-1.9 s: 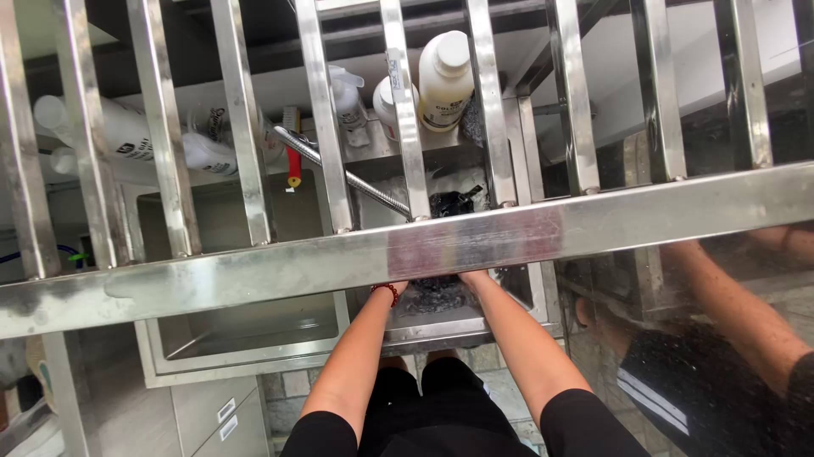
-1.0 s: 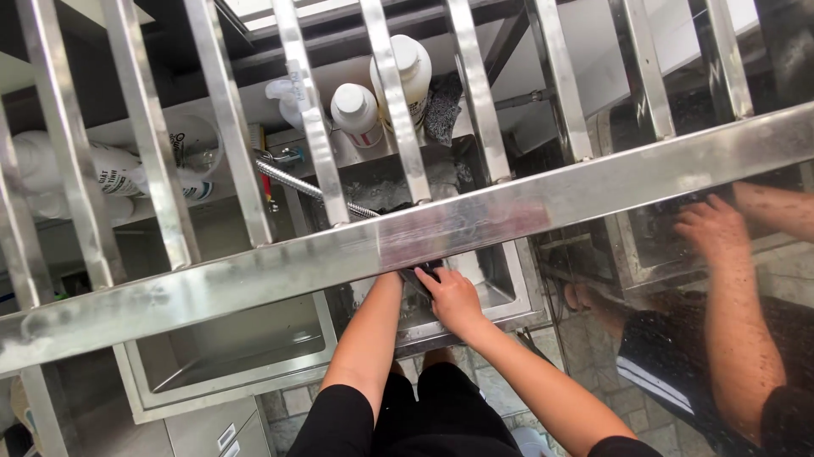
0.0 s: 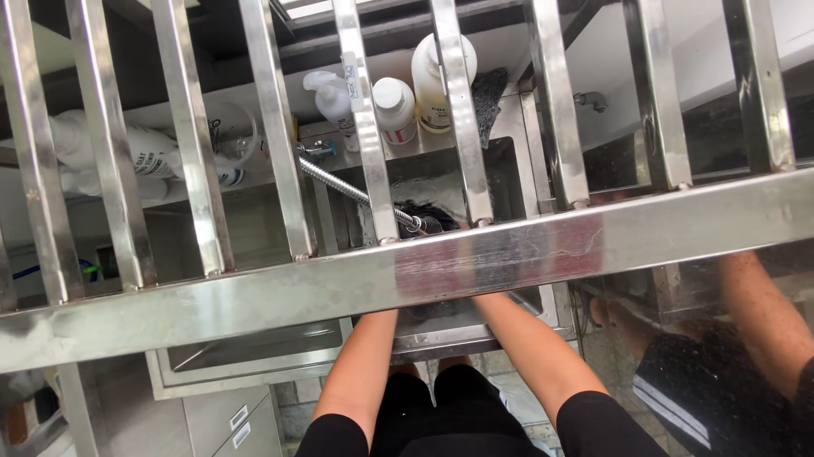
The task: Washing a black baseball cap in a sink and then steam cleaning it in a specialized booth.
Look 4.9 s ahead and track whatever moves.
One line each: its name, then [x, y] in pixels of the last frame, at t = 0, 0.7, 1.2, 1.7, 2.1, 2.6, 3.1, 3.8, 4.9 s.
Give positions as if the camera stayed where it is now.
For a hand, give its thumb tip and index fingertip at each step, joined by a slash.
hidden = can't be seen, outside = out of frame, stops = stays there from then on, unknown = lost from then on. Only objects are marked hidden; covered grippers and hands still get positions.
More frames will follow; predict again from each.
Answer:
black baseball cap: [430, 248] [425, 257] [416, 268] [407, 259] [364, 266] [301, 322] [194, 394] [155, 324] [329, 442]
left hand: [339, 253]/[349, 246] [374, 230]/[390, 225] [363, 238]/[364, 236] [376, 234]/[365, 230] [317, 239]/[315, 231] [240, 273]/[257, 266] outside/[158, 401] [30, 421]/[47, 385] outside
right hand: [439, 231]/[433, 229] [457, 233]/[439, 240] [436, 260]/[433, 273] [436, 250]/[430, 248] [404, 285]/[390, 288] [333, 364]/[324, 346] [205, 399]/[218, 353] [197, 256]/[211, 248] outside

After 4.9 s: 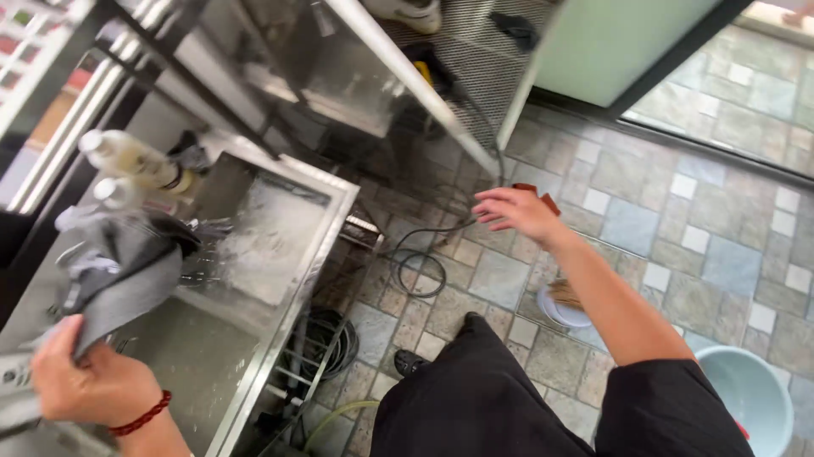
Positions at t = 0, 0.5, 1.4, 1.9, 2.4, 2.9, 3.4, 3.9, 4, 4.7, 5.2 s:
black baseball cap: [125, 269] outside outside [319, 8] [361, 85] [365, 86] [361, 84] [347, 78] [334, 70] [346, 88] [352, 95]
black steam spray gun with yellow trigger: [426, 70] [426, 70] outside outside outside outside outside outside outside outside outside
left hand: [89, 345]/[84, 324] outside outside [355, 48]/[346, 27] [389, 111]/[378, 127] [392, 109]/[382, 124] [393, 107]/[380, 120] [368, 96]/[352, 99] [347, 91]/[333, 88] [352, 114]/[347, 122] [361, 126]/[354, 136]
right hand: [490, 201]/[479, 196] [634, 189]/[619, 190] [409, 78]/[413, 64] [456, 3]/[450, 10] [510, 27]/[509, 31] [515, 36]/[512, 31] [525, 35]/[519, 25] [527, 14]/[528, 10] [528, 11]/[524, 7] [514, 24]/[506, 15] [526, 24]/[518, 13]

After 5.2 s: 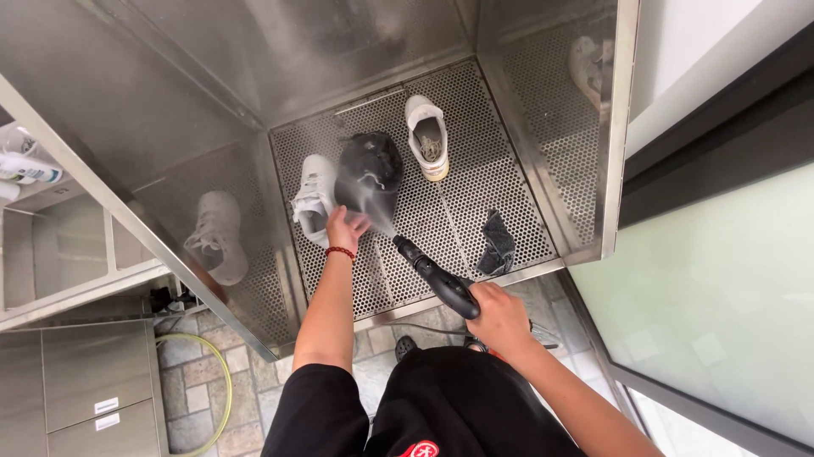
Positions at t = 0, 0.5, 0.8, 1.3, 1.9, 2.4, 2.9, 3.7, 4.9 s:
black baseball cap: [369, 175] [365, 169] [371, 167] [385, 167] [377, 150] [394, 181] stops
black steam spray gun with yellow trigger: [439, 279] [448, 285] [450, 285] [458, 274] [497, 266] [475, 291] [458, 277] [453, 265] [516, 302]
left hand: [342, 205]/[340, 202] [347, 207]/[352, 211] [350, 207]/[349, 212] [364, 209]/[363, 213] [373, 193]/[371, 188] [376, 222]/[370, 231] [381, 223]/[378, 234] [387, 227]/[382, 233] [386, 227]/[384, 219]
right hand: [472, 311]/[474, 297] [482, 316]/[484, 302] [487, 318]/[486, 302] [490, 313]/[492, 296] [505, 303]/[515, 294] [492, 322]/[505, 321] [479, 309]/[488, 306] [472, 300]/[482, 293] [540, 341]/[548, 331]

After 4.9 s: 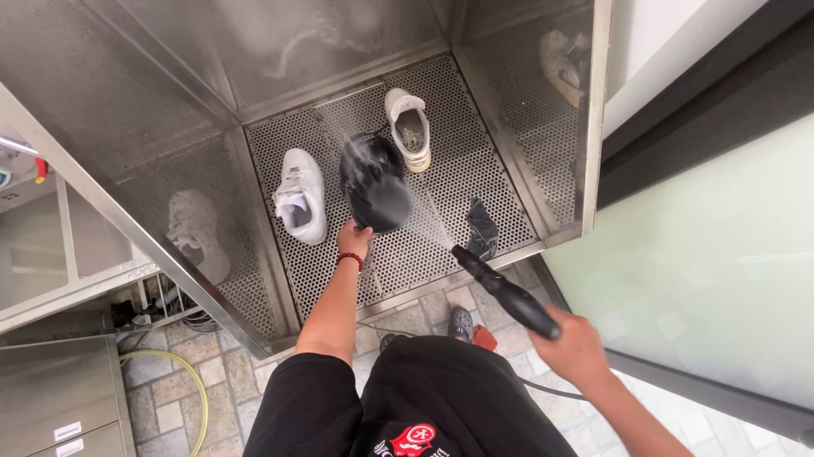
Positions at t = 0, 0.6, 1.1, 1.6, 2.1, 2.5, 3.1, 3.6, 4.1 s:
black baseball cap: [375, 182] [375, 179] [372, 180] [370, 183] [369, 183] [374, 181] [366, 166] [365, 170] [375, 186]
black steam spray gun with yellow trigger: [505, 292] [499, 296] [476, 286] [494, 284] [492, 298] [494, 309] [505, 295] [497, 287] [499, 269]
left hand: [370, 228]/[367, 220] [370, 227]/[366, 217] [368, 228]/[365, 220] [368, 228]/[366, 219] [361, 210]/[356, 229] [359, 198]/[358, 219] [355, 204]/[351, 186] [374, 213]/[366, 197] [391, 231]/[387, 217]
right hand: [530, 329]/[537, 318] [525, 327]/[529, 314] [500, 316]/[506, 305] [513, 312]/[519, 306] [514, 335]/[523, 329] [522, 345]/[529, 342] [519, 334]/[529, 323] [510, 320]/[516, 312] [509, 305]/[520, 300]

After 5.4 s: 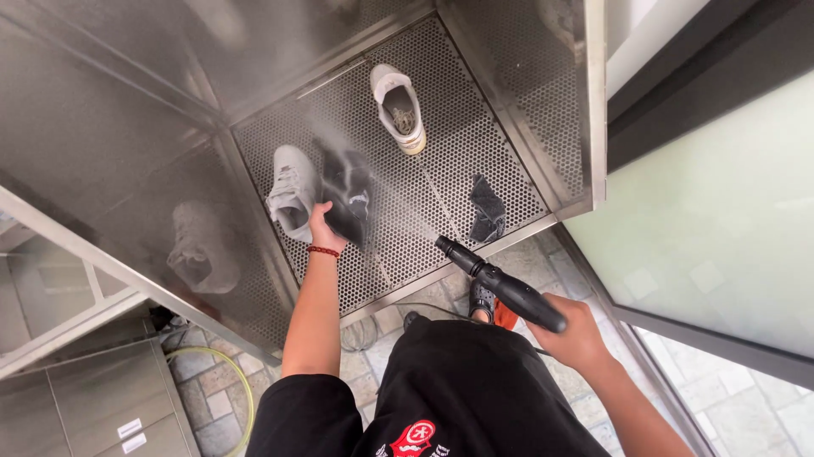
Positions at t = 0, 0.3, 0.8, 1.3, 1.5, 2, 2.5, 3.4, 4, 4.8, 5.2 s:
black baseball cap: [346, 193] [346, 190] [362, 204] [353, 199] [353, 200] [373, 175] [379, 201] [350, 173] [381, 203] stops
black steam spray gun with yellow trigger: [501, 284] [513, 295] [504, 295] [495, 288] [488, 290] [521, 278] [467, 262] [501, 264] [486, 269] [487, 259] [484, 259]
left hand: [326, 200]/[339, 194] [334, 195]/[343, 186] [338, 208]/[352, 193] [325, 202]/[335, 187] [323, 201]/[335, 189] [341, 192]/[349, 185] [342, 214]/[356, 214] [376, 192]/[375, 183] [375, 200]/[385, 193] [373, 197]/[387, 191] [371, 194]/[389, 190]
right hand: [530, 318]/[536, 307] [538, 336]/[544, 327] [530, 331]/[533, 321] [522, 328]/[525, 313] [517, 330]/[522, 320] [532, 321]/[540, 309] [481, 292]/[493, 287] [511, 300]/[523, 290] [497, 300]/[510, 299] [501, 290]/[514, 289] [501, 291]/[512, 284]

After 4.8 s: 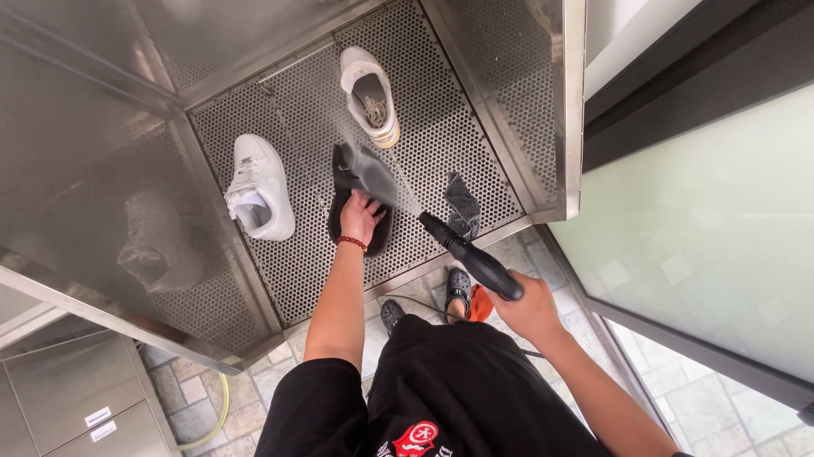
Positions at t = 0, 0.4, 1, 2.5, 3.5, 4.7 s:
black baseball cap: [361, 194] [361, 196] [355, 203] [340, 206] [338, 204] [339, 220]
black steam spray gun with yellow trigger: [472, 258] [469, 258] [476, 270] [445, 251] [455, 235] [418, 261]
left hand: [354, 190]/[370, 184] [353, 187]/[372, 182] [330, 153]/[341, 146] [367, 225]/[367, 220] [359, 213]/[358, 205] [371, 243]/[347, 227]
right hand: [486, 290]/[499, 288] [486, 291]/[497, 284] [491, 306]/[500, 297] [459, 278]/[472, 277] [464, 268]/[478, 264] [438, 285]/[448, 279]

